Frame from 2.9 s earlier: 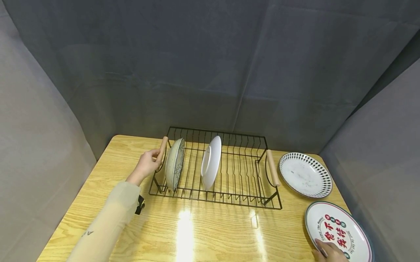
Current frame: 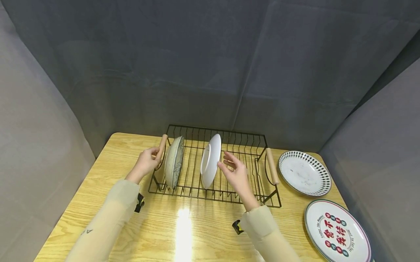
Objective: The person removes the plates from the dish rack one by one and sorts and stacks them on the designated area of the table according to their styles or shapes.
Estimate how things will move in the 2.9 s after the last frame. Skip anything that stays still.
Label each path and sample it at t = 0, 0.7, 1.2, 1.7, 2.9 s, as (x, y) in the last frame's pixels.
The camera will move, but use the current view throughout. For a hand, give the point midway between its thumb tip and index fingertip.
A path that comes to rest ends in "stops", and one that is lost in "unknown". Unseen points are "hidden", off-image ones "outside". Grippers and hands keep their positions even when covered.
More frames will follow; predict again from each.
right hand: (228, 157) (220, 159) stops

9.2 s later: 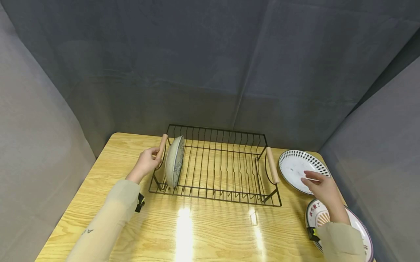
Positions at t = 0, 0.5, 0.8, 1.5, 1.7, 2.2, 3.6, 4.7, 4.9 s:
left hand: (168, 152) (168, 152) (168, 152) (168, 152) (168, 152) (168, 146) (183, 149) (179, 146) (178, 144)
right hand: (306, 173) (285, 164) (277, 163) stops

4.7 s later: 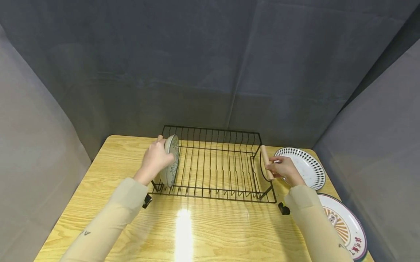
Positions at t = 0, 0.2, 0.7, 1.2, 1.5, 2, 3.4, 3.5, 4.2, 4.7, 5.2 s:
beige dish with blue fish design: (171, 162) (171, 162) (172, 159) (170, 149) (165, 140) (145, 131) (119, 157) (120, 158) (123, 163) stops
left hand: (175, 147) (174, 145) (176, 142) (173, 134) (163, 126) (138, 122) (115, 162) (115, 164) (116, 168) (117, 168) (118, 176)

